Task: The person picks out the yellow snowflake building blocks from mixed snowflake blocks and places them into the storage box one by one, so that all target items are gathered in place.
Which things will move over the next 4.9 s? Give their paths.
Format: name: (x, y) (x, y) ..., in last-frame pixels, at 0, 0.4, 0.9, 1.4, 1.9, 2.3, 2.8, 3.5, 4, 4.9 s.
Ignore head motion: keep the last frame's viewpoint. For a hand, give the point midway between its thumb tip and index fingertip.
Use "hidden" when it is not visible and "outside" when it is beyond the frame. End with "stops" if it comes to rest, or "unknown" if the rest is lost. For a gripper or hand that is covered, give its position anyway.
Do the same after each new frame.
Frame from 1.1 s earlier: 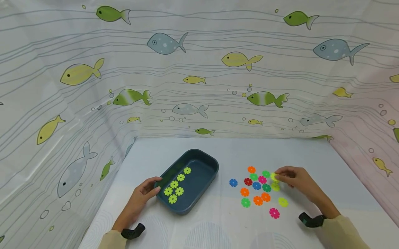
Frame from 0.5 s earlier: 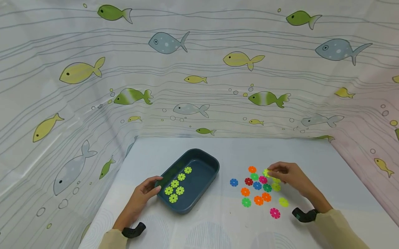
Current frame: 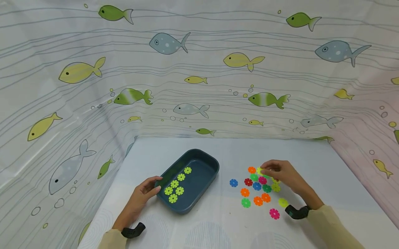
yellow snowflake block: (260, 171) (254, 169) (247, 169) (239, 167) (230, 166) (220, 165) (210, 167) (199, 170) (193, 175) (184, 174)
right hand: (259, 170) (254, 169) (246, 169) (237, 167) (228, 166) (218, 165) (207, 167) (195, 170) (188, 174) (178, 174)

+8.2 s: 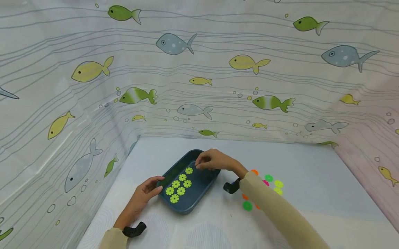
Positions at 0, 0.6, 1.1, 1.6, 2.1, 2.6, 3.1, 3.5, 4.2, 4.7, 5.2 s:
yellow snowflake block: (278, 192) (278, 192) (278, 192) (278, 192) (278, 192) (278, 192) (279, 191) (279, 192) (281, 193) (280, 185) (274, 179)
right hand: (193, 168) (210, 169) (226, 175) (244, 183) (261, 186) (274, 189) (275, 193) (276, 195) (277, 192) (276, 183) (272, 177)

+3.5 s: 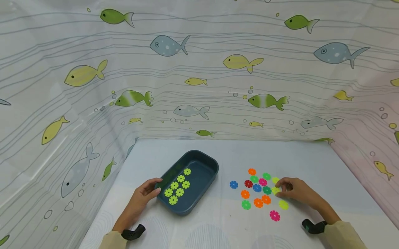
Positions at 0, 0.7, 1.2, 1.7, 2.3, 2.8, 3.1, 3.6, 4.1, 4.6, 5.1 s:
yellow snowflake block: (276, 190) (278, 191) (277, 183) (271, 177) (263, 174) (258, 172) (254, 171) (248, 169) (241, 167) (232, 166) (223, 166)
right hand: (274, 193) (275, 190) (274, 181) (269, 176) (262, 172) (257, 170) (254, 170) (247, 168) (239, 166) (230, 166) (220, 165)

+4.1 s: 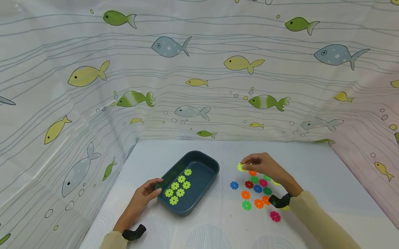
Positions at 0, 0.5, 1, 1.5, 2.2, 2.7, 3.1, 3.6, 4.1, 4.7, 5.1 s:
yellow snowflake block: (241, 167) (233, 167) (223, 166) (215, 166) (204, 170) (198, 173) (194, 174) (191, 176) stops
right hand: (239, 167) (230, 166) (221, 165) (212, 165) (200, 169) (193, 172) (188, 174) (186, 175) stops

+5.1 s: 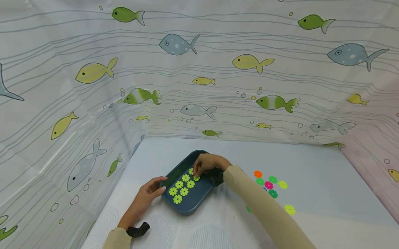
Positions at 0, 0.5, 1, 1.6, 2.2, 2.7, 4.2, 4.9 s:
right hand: (191, 177) (190, 176) (188, 169) (202, 167) (221, 169) (239, 175) (281, 185) (284, 188)

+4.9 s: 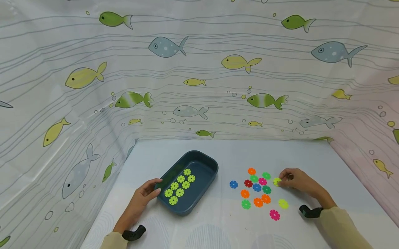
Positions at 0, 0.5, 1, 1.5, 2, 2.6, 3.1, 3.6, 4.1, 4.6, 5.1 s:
yellow snowflake block: (277, 182) (277, 181) (274, 172) (269, 170) (259, 169) (249, 169) (240, 168) (231, 168) (222, 170) (212, 172) (202, 179)
right hand: (276, 183) (275, 179) (274, 173) (268, 170) (259, 169) (248, 169) (239, 169) (230, 168) (220, 170) (210, 173) (200, 178)

